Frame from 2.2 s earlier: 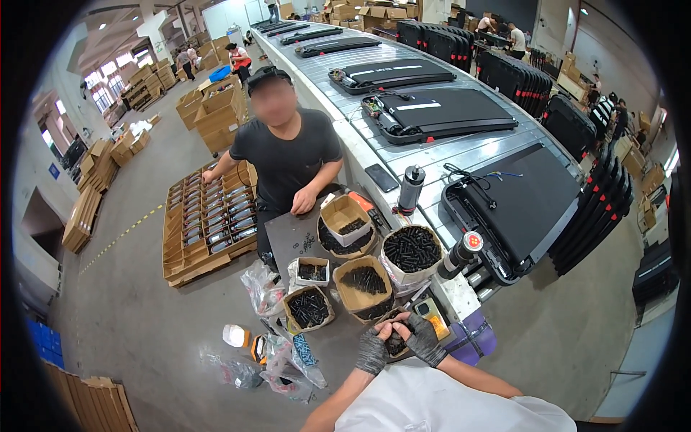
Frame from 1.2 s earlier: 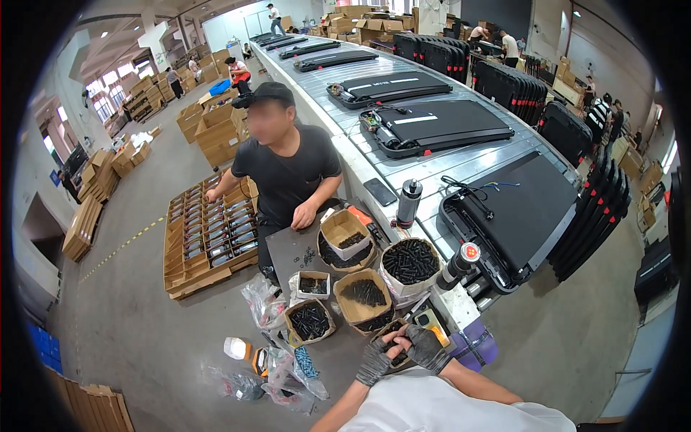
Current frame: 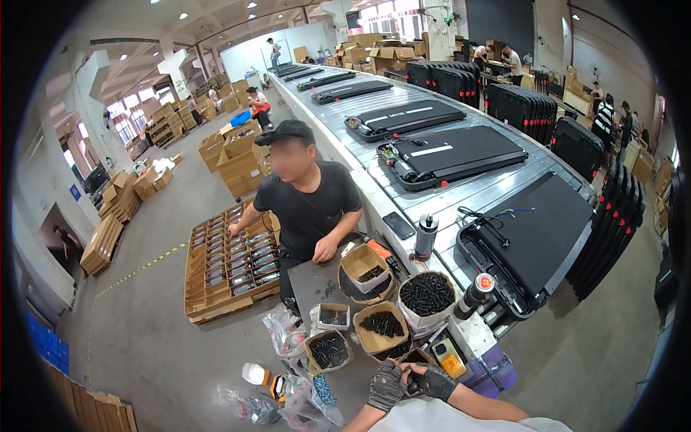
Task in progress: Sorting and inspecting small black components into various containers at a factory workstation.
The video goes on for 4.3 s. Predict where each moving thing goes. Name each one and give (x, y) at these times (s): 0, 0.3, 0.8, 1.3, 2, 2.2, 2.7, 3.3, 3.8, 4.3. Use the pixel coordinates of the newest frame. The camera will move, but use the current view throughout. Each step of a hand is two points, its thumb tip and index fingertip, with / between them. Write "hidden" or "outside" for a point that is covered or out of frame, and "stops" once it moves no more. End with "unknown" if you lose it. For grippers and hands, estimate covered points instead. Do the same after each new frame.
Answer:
small black bolts with washers: (404, 367) (408, 365) (407, 369) (401, 368) (350, 315) (359, 323) (368, 317) (370, 314) hidden hidden
left hand: (409, 370)/(408, 363) (410, 368)/(410, 364) (405, 369)/(403, 368) (399, 371)/(397, 368) (357, 327)/(358, 325) (360, 330)/(358, 332) (370, 324)/(366, 327) (373, 317)/(371, 319) (376, 372)/(404, 353) (362, 399)/(393, 376)
right hand: (414, 366)/(402, 368) (416, 364)/(403, 365) (412, 370)/(406, 367) (409, 371)/(402, 366) (414, 362)/(405, 362) (422, 360)/(413, 360) (423, 360)/(417, 360) (424, 359)/(418, 358) (347, 386)/(343, 381) (419, 361)/(414, 358)

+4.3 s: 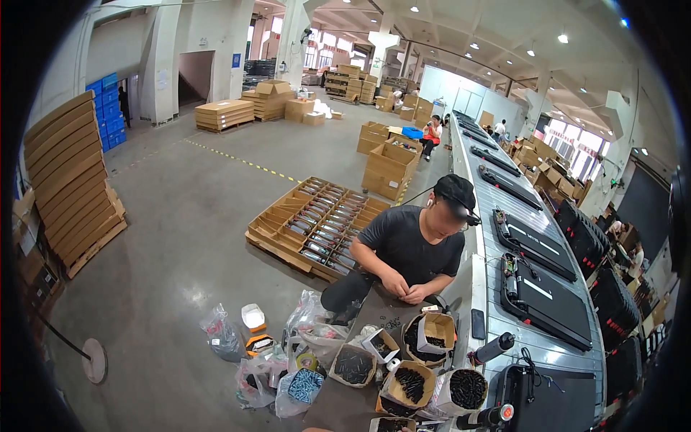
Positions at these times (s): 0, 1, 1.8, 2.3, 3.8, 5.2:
left hand: (443, 428)/(471, 423) outside (365, 428)/(364, 423) (339, 393)/(338, 388) (352, 369)/(352, 365) (387, 372)/(392, 368)
right hand: (406, 431)/(403, 426) outside outside outside outside (394, 425)/(395, 419)

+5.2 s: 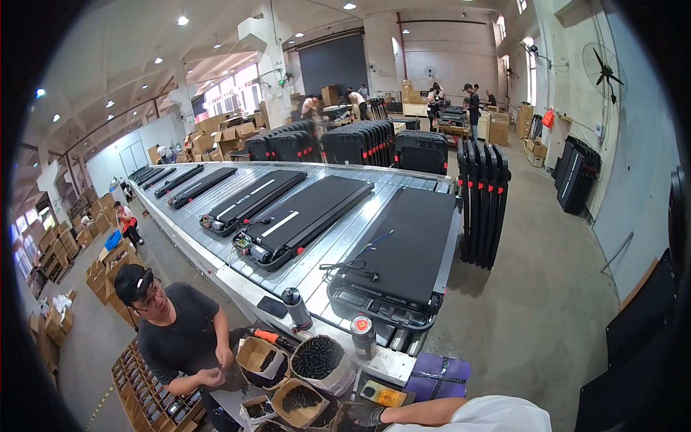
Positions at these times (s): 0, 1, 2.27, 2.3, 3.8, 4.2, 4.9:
small black bolts: hidden hidden (347, 423) (347, 423) (345, 429) (334, 429) outside
left hand: (292, 406)/(290, 401) (343, 428)/(338, 421) (350, 422)/(349, 422) (349, 422)/(348, 421) (341, 426)/(341, 424) (333, 429)/(332, 426) (333, 431)/(333, 429)
right hand: (351, 413)/(345, 411) (358, 419)/(352, 417) (354, 418)/(351, 420) (354, 419)/(351, 420) (361, 410)/(355, 411) (352, 404)/(344, 408) (359, 418)/(351, 423)

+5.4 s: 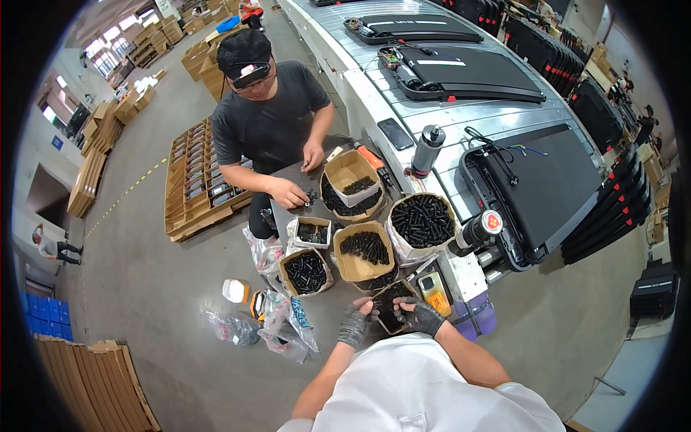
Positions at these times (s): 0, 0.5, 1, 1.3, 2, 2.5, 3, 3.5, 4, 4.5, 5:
small black bolts: (370, 307) (358, 263) (358, 224) (365, 293) (384, 311) stops
left hand: (371, 303)/(372, 299) (370, 271)/(363, 255) (362, 226)/(358, 215) (367, 292)/(369, 287) (380, 308)/(383, 304) stops

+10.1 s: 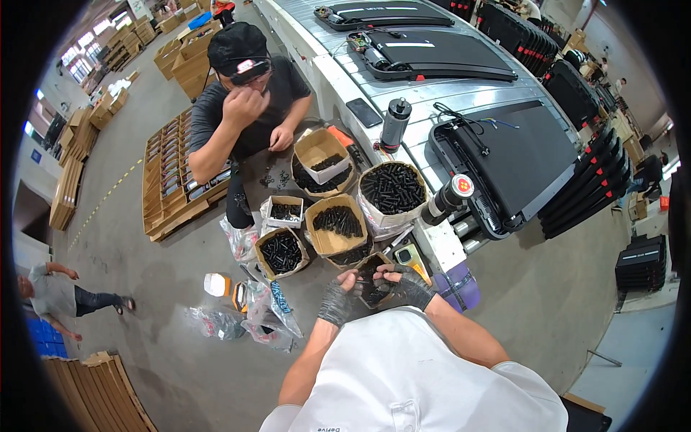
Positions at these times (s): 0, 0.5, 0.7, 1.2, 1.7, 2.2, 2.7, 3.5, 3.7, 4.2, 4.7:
small black bolts: (358, 279) (359, 277) (361, 276) (363, 279) (363, 272) (367, 272) (367, 272) (371, 270) (369, 270) (365, 271) (365, 261)
left hand: (353, 276)/(355, 273) (354, 275)/(356, 272) (355, 277)/(358, 272) (357, 277)/(359, 272) (357, 274)/(358, 268) (359, 274)/(362, 268) (361, 273)/(362, 267) (371, 279)/(369, 267) (371, 282)/(368, 269) (366, 279)/(364, 269) (364, 274)/(364, 263)
right hand: (389, 275)/(379, 270) (388, 273)/(379, 268) (386, 274)/(379, 270) (381, 278)/(375, 276) (380, 274)/(373, 271) (380, 276)/(375, 270) (377, 275)/(374, 269) (373, 272)/(374, 267) (372, 275)/(374, 269) (369, 272)/(369, 268) (369, 265)/(370, 264)

